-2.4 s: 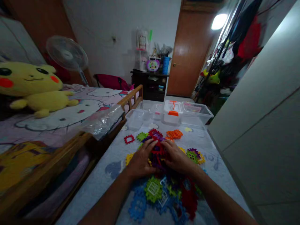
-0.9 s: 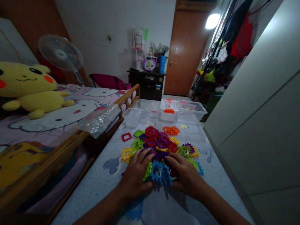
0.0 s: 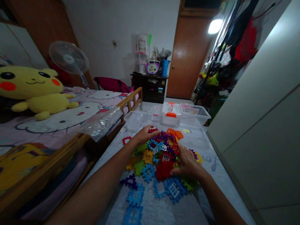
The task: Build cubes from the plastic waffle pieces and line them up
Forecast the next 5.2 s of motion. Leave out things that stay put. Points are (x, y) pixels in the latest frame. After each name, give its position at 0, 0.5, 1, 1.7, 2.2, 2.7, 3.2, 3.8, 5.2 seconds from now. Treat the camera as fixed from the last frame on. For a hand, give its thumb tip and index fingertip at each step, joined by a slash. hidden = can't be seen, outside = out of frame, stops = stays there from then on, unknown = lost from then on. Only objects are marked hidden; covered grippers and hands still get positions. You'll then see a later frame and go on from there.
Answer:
pile of colorful waffle pieces: (160, 162) (161, 160) (158, 161) (159, 161) (160, 162) (156, 165) (158, 167) stops
left hand: (159, 133)/(155, 128) (164, 133)/(159, 127) (151, 127)/(153, 130) (145, 164)/(139, 140) (149, 154)/(147, 140) (141, 214)/(140, 170) (138, 190)/(142, 159) (148, 131)/(152, 126) (141, 146)/(138, 138)
right hand: (172, 173)/(176, 142) (168, 167)/(166, 143) (163, 146)/(164, 138) (167, 136)/(170, 131) (158, 140)/(155, 137) (150, 137)/(153, 129) (167, 156)/(161, 148) (160, 136)/(162, 130) (180, 171)/(174, 156)

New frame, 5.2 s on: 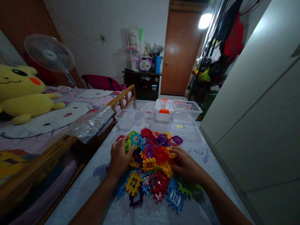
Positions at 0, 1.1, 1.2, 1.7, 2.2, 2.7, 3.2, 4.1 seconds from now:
green waffle window piece: (195, 186) (195, 186) (195, 186) (195, 186) (180, 158) (172, 152) (174, 155) (192, 161)
left hand: (133, 144)/(130, 136) (131, 146)/(128, 142) (131, 146)/(128, 142) (130, 145)/(128, 141) (129, 145)/(128, 141) (129, 145)/(128, 142) (129, 145)/(128, 142) (127, 145)/(125, 144)
right hand: (173, 165)/(167, 152) (189, 163)/(190, 158) (189, 167)/(190, 161) (188, 152)/(187, 149) (180, 157)/(175, 153) (176, 156)/(172, 152) (178, 153)/(178, 145) (197, 165)/(192, 153)

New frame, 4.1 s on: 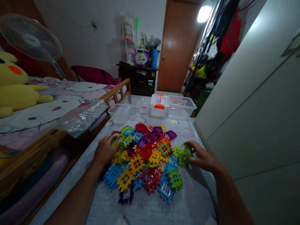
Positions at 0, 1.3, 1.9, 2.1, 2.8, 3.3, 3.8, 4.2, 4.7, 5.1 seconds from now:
green waffle window piece: (184, 154) (193, 148) (188, 146) (181, 146) (187, 142) (188, 135) (190, 137) (189, 136) (191, 138) (191, 138)
left hand: (120, 140)/(119, 138) (121, 140)/(121, 138) (121, 140)/(121, 138) (121, 140)/(121, 138) (122, 140)/(121, 139) (121, 140)/(120, 139) (121, 140)/(120, 138) (121, 141)/(120, 139) (121, 137)/(121, 136) (145, 127)/(144, 123)
right hand: (189, 158)/(184, 147) (194, 150)/(194, 150) (188, 152)/(184, 141) (183, 153)/(176, 142) (187, 148)/(183, 137) (190, 141)/(184, 131) (192, 144)/(186, 133) (188, 141)/(183, 129) (162, 136)/(163, 139) (154, 129)/(154, 127)

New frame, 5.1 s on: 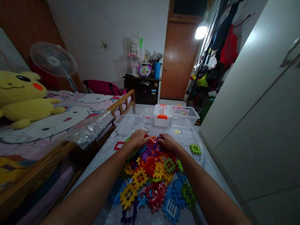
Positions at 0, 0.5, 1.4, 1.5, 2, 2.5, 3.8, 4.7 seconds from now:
green waffle window piece: (170, 166) (170, 166) (170, 166) (176, 173) (189, 168) (196, 180) (195, 186) (201, 177)
green waffle window piece: (188, 195) (188, 195) (188, 195) (188, 195) (188, 195) (188, 195) (192, 194) (201, 179)
left hand: (149, 138)/(148, 133) (152, 141)/(151, 141) (124, 150)/(124, 147) (125, 152)/(125, 149) stops
right hand: (158, 140)/(157, 137) (158, 147)/(154, 142) (178, 163)/(175, 158) (176, 173)/(177, 165) (185, 172)/(186, 165) (194, 184)/(192, 175) (197, 190)/(191, 180) (203, 184)/(200, 170)

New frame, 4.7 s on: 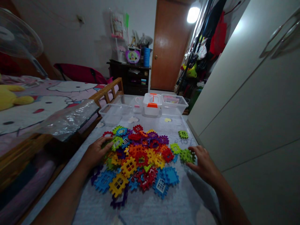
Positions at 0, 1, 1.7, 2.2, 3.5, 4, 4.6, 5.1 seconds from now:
green waffle window piece: (187, 156) (178, 133) (183, 133) stops
green waffle window piece: (187, 157) (178, 135) (183, 134) stops
purple waffle piece: hidden hidden hidden hidden (149, 138) (152, 143) (161, 138) (152, 145)
right hand: (188, 162)/(186, 151) (179, 138)/(176, 130) (187, 136)/(182, 129) (184, 138)/(181, 127) (158, 147)/(154, 145) (156, 144)/(155, 141) (165, 135)/(166, 134) (157, 145)/(157, 142)

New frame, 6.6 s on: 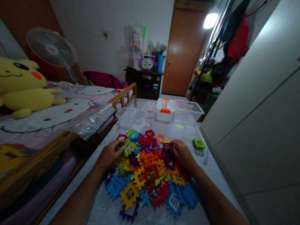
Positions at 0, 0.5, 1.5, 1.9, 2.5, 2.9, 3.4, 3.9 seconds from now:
purple waffle piece: (168, 146) (182, 144) (180, 146) (179, 147) (180, 146) (181, 144) (182, 141) (184, 142)
right hand: (173, 147)/(169, 147) (186, 142)/(183, 140) (180, 153)/(179, 150) (178, 152)/(179, 151) (180, 153)/(178, 144) (183, 148)/(180, 140) (183, 145)/(181, 137) (186, 147)/(181, 138)

